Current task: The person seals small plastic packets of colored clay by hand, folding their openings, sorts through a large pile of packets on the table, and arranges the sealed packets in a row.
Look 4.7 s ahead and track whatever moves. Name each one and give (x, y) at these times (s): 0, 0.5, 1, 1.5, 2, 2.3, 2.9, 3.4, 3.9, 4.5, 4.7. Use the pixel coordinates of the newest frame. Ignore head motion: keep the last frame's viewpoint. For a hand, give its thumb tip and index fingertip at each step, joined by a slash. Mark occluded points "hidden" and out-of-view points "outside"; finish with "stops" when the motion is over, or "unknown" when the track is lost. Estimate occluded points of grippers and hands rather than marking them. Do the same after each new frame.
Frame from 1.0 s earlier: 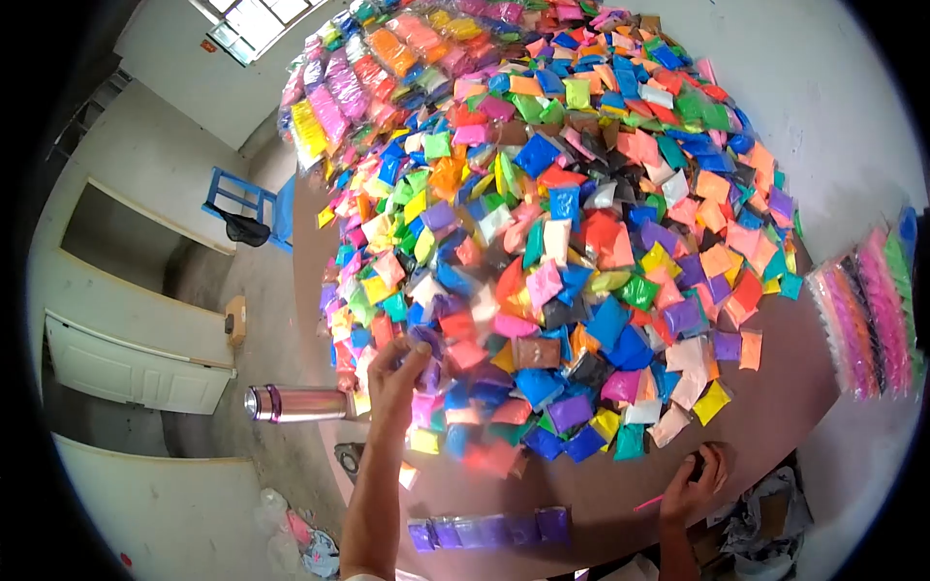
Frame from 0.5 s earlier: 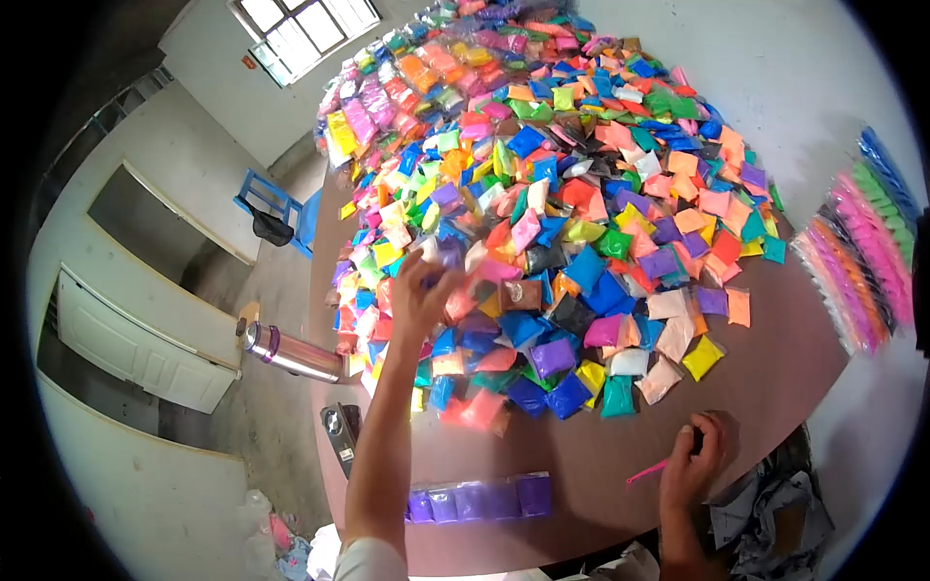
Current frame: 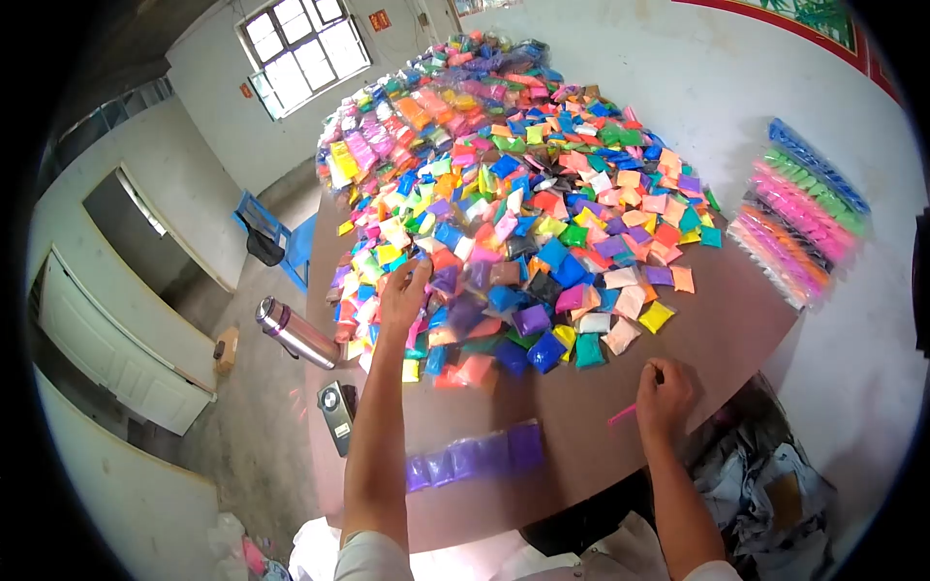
small purple clay packet: hidden (458, 359) (437, 372) (527, 508) (558, 505) (549, 520) (524, 546) (535, 554) (544, 562) (545, 551) (543, 551)
left hand: (428, 263)/(423, 264) (463, 367)/(460, 345) (445, 387)/(433, 371) (532, 505)/(529, 497) (555, 522)/(550, 507) (543, 530)/(545, 525) (509, 545)/(521, 544) (527, 558)/(530, 552) (530, 552)/(529, 552) (537, 547)/(537, 555) (539, 550)/(535, 551)
right hand: (655, 368)/(655, 365) (654, 369)/(654, 368) (655, 363)/(655, 362) (553, 502)/(552, 487) (577, 490)/(571, 490) (563, 519)/(558, 508) (539, 557)/(527, 556) (547, 547)/(543, 542) (540, 557)/(537, 548) (552, 548)/(550, 538) (547, 545)/(538, 541)

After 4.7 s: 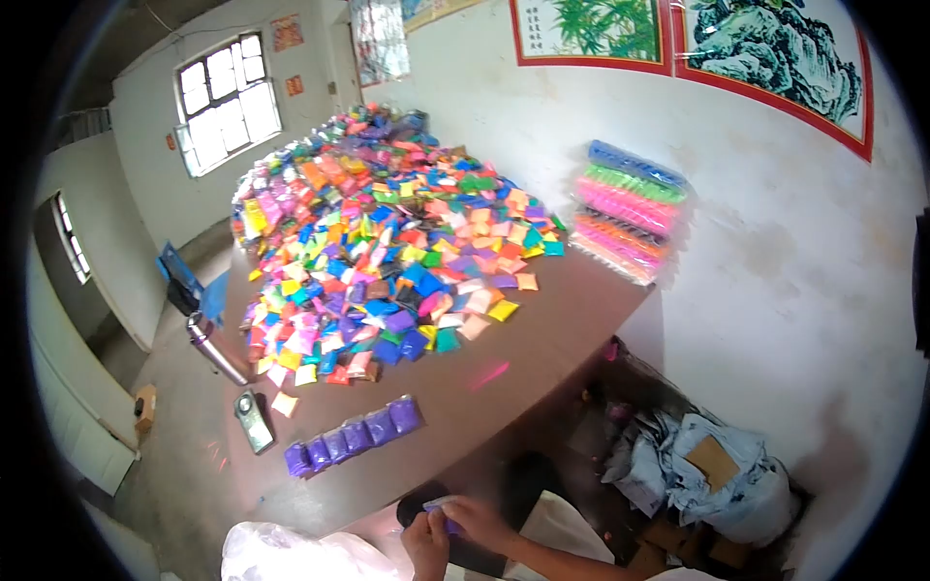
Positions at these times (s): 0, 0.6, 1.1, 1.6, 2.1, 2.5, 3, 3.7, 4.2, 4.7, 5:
left hand: (436, 510)/(436, 517) (452, 522)/(454, 534) (450, 515)/(452, 516) (441, 520)/(443, 516) (429, 521)/(430, 520) (438, 528)/(441, 528) (445, 530)/(447, 527) (449, 530)/(444, 526) (444, 530)/(442, 526) (440, 532)/(441, 529) (435, 533)/(435, 530)
right hand: (444, 507)/(437, 510) (459, 514)/(451, 509) (460, 508)/(453, 504) (454, 519)/(447, 516) (445, 522)/(440, 521) (447, 519)/(443, 516) (450, 516)/(444, 511) (450, 520)/(445, 512) (450, 517)/(446, 512) (449, 523)/(442, 517) (445, 530)/(439, 525)

